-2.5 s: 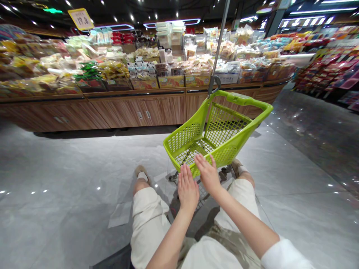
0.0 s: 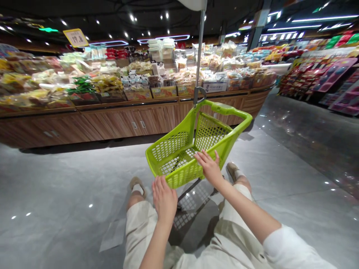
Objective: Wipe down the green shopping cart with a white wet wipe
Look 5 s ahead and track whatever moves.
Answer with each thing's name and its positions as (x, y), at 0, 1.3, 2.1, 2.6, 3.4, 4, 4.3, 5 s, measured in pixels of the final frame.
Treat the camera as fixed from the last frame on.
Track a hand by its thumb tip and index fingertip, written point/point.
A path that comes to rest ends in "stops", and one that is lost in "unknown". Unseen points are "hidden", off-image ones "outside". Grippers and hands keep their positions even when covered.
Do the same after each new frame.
white wet wipe: (196, 155) (200, 151) (227, 135) (228, 135) (210, 145) (226, 139) (198, 152) (215, 144)
left hand: (169, 186)/(164, 175) (198, 172)/(197, 155) (198, 172)/(197, 155) (199, 172)/(197, 155) (198, 172)/(196, 155) stops
right hand: (206, 164)/(195, 155) (211, 162)/(198, 152) (232, 147)/(222, 134) (233, 146)/(223, 134) (221, 154)/(208, 145) (231, 146)/(220, 134) (207, 161)/(197, 152) (223, 151)/(210, 141)

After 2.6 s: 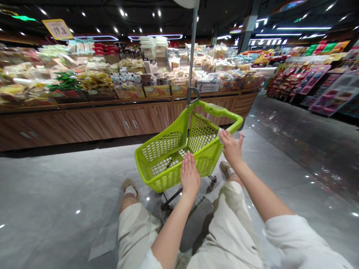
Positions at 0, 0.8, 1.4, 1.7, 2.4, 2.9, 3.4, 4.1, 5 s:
white wet wipe: (220, 134) (204, 144) (219, 138) (192, 151) (208, 143) (211, 141) (213, 139) (217, 135) (217, 138)
right hand: (226, 145)/(216, 133) (214, 152)/(201, 145) (223, 144)/(213, 133) (201, 160)/(191, 151) (216, 150)/(204, 140) (219, 148)/(207, 138) (220, 147)/(209, 137) (222, 148)/(213, 134) (224, 145)/(213, 134)

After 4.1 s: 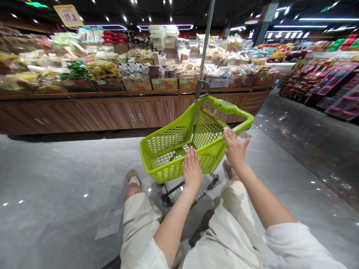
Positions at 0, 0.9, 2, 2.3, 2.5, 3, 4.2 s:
white wet wipe: (226, 132) (226, 135) (231, 133) (198, 147) (227, 133) (226, 134) (234, 129)
left hand: (196, 167)/(194, 149) (196, 165)/(195, 149) (202, 163)/(196, 149) (199, 165)/(196, 149) stops
right hand: (230, 145)/(222, 130) (233, 142)/(222, 131) (236, 140)/(227, 128) (208, 158)/(197, 148) (232, 141)/(223, 130) (232, 142)/(222, 130) (240, 140)/(232, 125)

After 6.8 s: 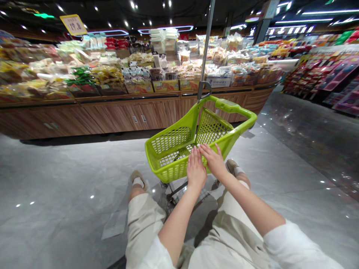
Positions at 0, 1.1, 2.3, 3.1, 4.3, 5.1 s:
white wet wipe: (200, 147) (200, 147) (222, 137) (213, 140) (202, 146) (229, 131)
right hand: (208, 157)/(197, 148) (212, 156)/(200, 147) (229, 145)/(219, 134) (220, 153)/(210, 140) (213, 154)/(200, 147) (233, 141)/(224, 129)

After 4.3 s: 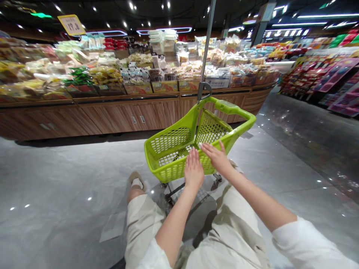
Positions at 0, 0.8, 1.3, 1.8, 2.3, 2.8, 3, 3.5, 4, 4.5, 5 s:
green shopping cart: (196, 143) (196, 143) (197, 143) (197, 143) (196, 143) (196, 143) (196, 143) (195, 142) (196, 142) (197, 144) (192, 150)
white wet wipe: (201, 146) (228, 132) (235, 129) (233, 132) (225, 135) (217, 138) (228, 131) (234, 132) (232, 133) (222, 138) (244, 133)
left hand: (199, 164)/(197, 150) (200, 164)/(197, 149) (201, 164)/(198, 149) (200, 164)/(196, 149) (198, 164)/(194, 150) (198, 164)/(194, 151) (198, 164)/(194, 150) (199, 164)/(195, 150) (199, 164)/(196, 149) (198, 164)/(195, 151) (190, 170)/(189, 157)
right hand: (212, 155)/(200, 147) (232, 142)/(223, 130) (240, 140)/(232, 127) (238, 139)/(229, 128) (232, 144)/(222, 133) (227, 147)/(215, 137) (232, 145)/(224, 130) (239, 142)/(231, 128) (238, 142)/(228, 130) (231, 147)/(219, 136) (252, 142)/(241, 130)

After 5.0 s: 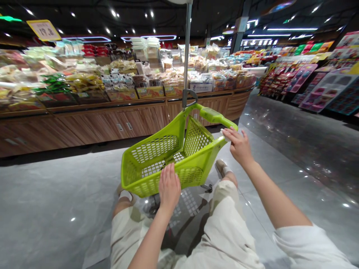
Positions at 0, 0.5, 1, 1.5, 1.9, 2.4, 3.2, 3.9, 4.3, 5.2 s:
green shopping cart: (177, 155) (168, 161) (168, 159) (168, 158) (168, 158) (170, 157) stops
white wet wipe: (224, 134) (202, 144) (205, 141) (203, 142) (219, 134) (219, 134) (224, 134) (206, 142) (209, 141) (219, 134)
left hand: (176, 175)/(173, 162) (202, 164)/(200, 145) stops
right hand: (232, 143)/(221, 132) (215, 158)/(201, 145) (217, 155)/(203, 142) (212, 156)/(200, 144) (224, 146)/(215, 133) (223, 147)/(215, 135) (233, 144)/(220, 132) (213, 155)/(203, 144) (216, 154)/(206, 140) (223, 147)/(213, 136)

